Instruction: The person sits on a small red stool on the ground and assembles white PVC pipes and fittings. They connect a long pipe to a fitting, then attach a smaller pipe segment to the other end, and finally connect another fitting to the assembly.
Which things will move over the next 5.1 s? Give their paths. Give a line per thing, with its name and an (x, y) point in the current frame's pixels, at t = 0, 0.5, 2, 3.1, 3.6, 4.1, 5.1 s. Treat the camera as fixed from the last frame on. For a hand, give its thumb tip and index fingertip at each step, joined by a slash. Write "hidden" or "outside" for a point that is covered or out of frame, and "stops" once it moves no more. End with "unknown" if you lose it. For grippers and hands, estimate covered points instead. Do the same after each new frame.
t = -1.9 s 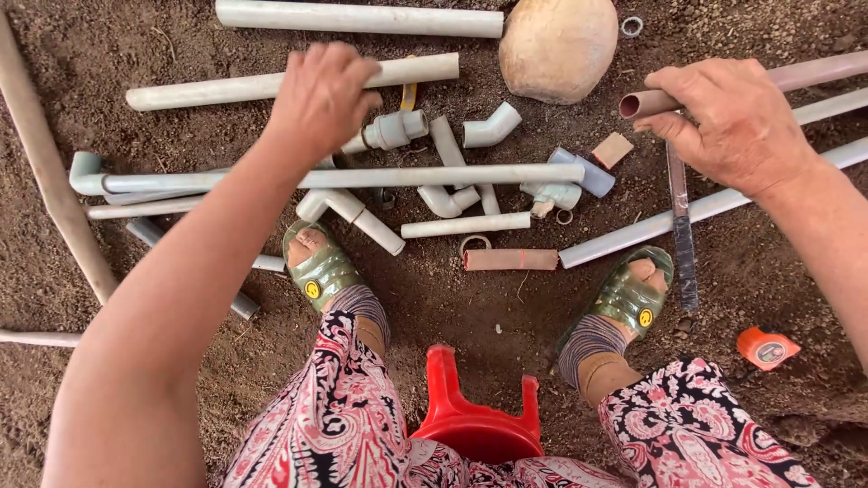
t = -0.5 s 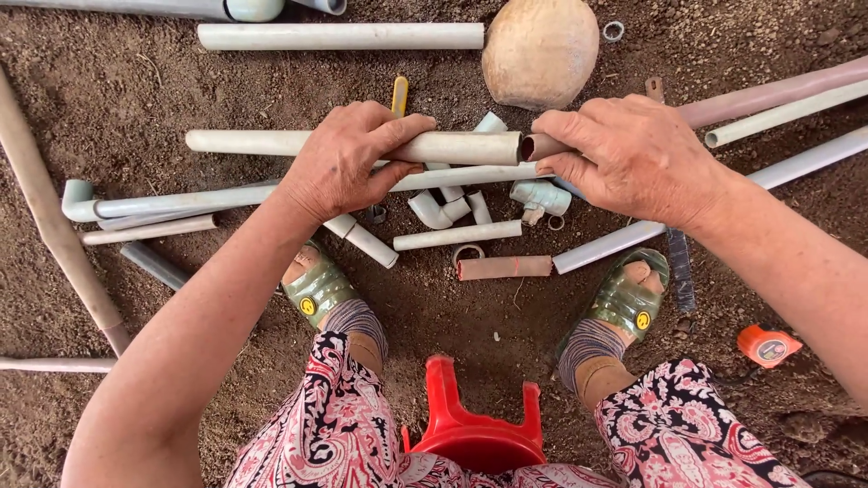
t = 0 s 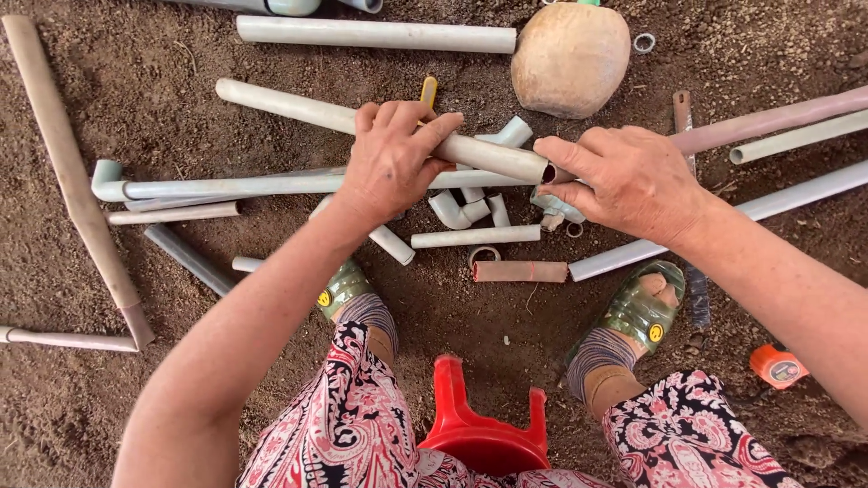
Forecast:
off-white PVC pipe: (382, 129) (380, 133) (344, 128) (319, 139) (309, 141) (318, 133) (375, 177)
long pink hose: (732, 130) (726, 131) (725, 133) (736, 151) (735, 158) (740, 162) (733, 157)
left hand: (450, 166)/(457, 120) (421, 152)/(428, 170) (387, 139)/(402, 124) (408, 152)/(413, 130) (419, 156)/(415, 134) (423, 151)/(422, 130) (442, 183)/(442, 191)
right hand: (546, 186)/(543, 148) (540, 191)/(531, 159) (524, 164)/(508, 147) (554, 167)/(530, 145) (558, 166)/(558, 150) (561, 171)/(556, 176) (551, 206)/(544, 187)

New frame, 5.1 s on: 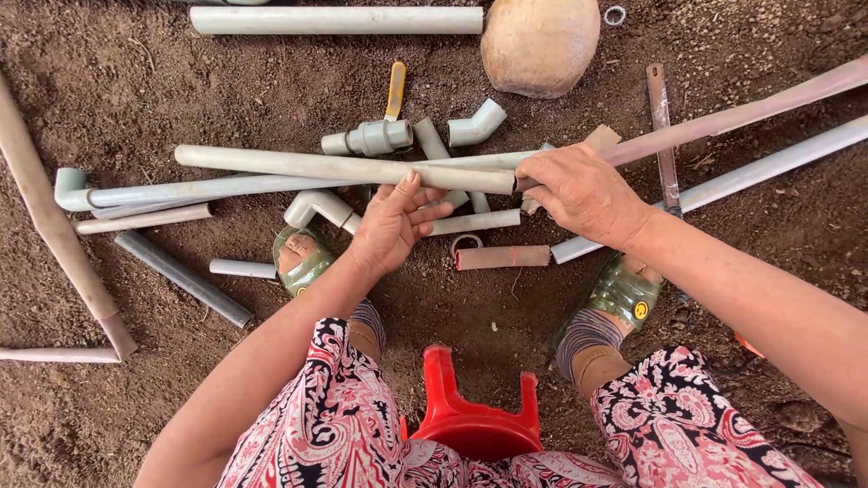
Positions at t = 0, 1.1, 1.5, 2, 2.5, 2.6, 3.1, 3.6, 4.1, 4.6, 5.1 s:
off-white PVC pipe: (346, 168) (348, 167) (349, 170) (341, 172) (341, 179) (344, 177) (341, 187) (346, 181) (342, 182) (339, 188) (338, 188)
long pink hose: (705, 126) (703, 127) (709, 140) (705, 149) (706, 152) (710, 152) (702, 153) (708, 161) (707, 164) (703, 174) (698, 172)
left hand: (415, 171)/(417, 179) (467, 186)/(473, 141) (474, 193)/(480, 154) (510, 205)/(509, 161) (508, 208)/(506, 173) (510, 211)/(508, 177) (511, 222)/(514, 186) (515, 220)/(518, 186) (512, 228)/(517, 194) stops
right hand: (528, 188)/(519, 168) (527, 165)/(511, 156) (538, 175)/(520, 171) (524, 175)/(521, 174) (523, 183)/(510, 187) (528, 187)/(515, 188) (518, 202)/(517, 189) (532, 202)/(518, 208) (529, 212)/(515, 208) (529, 215)/(525, 209) (526, 219)/(528, 216)

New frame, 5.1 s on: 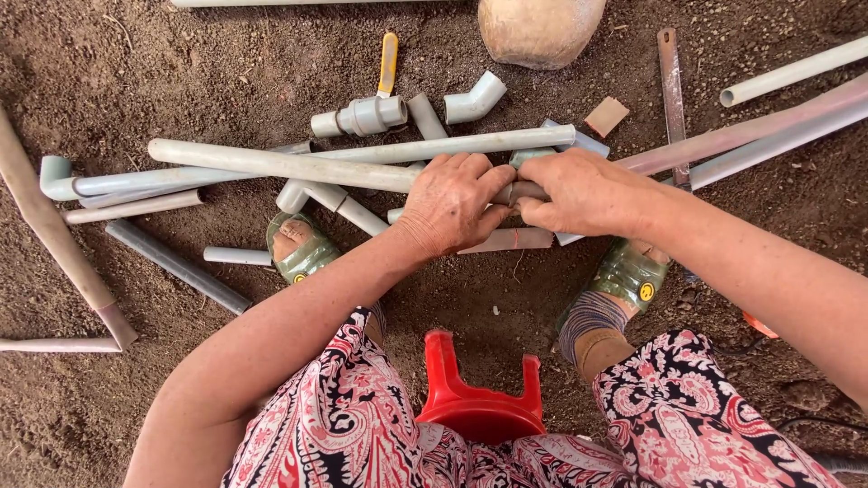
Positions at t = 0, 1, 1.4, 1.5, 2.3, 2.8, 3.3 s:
off-white PVC pipe: (325, 171) (329, 175) (329, 170) (328, 184) (325, 170) (328, 218) (330, 236)
long pink hose: (705, 145) (709, 157) (707, 165) (706, 167) (698, 143) (707, 169) (730, 189)
left hand: (506, 210)/(509, 173) (511, 212)/(511, 172) (512, 215)/(513, 174) (513, 216)/(512, 173) (456, 209)/(449, 179) (462, 224)/(461, 207) (472, 241)/(471, 229)
right hand: (522, 199)/(525, 196) (524, 186)/(529, 197) (527, 193)/(511, 194) (526, 191)/(506, 189) (520, 203)/(522, 189) (544, 216)/(551, 202) (553, 234)/(557, 225)

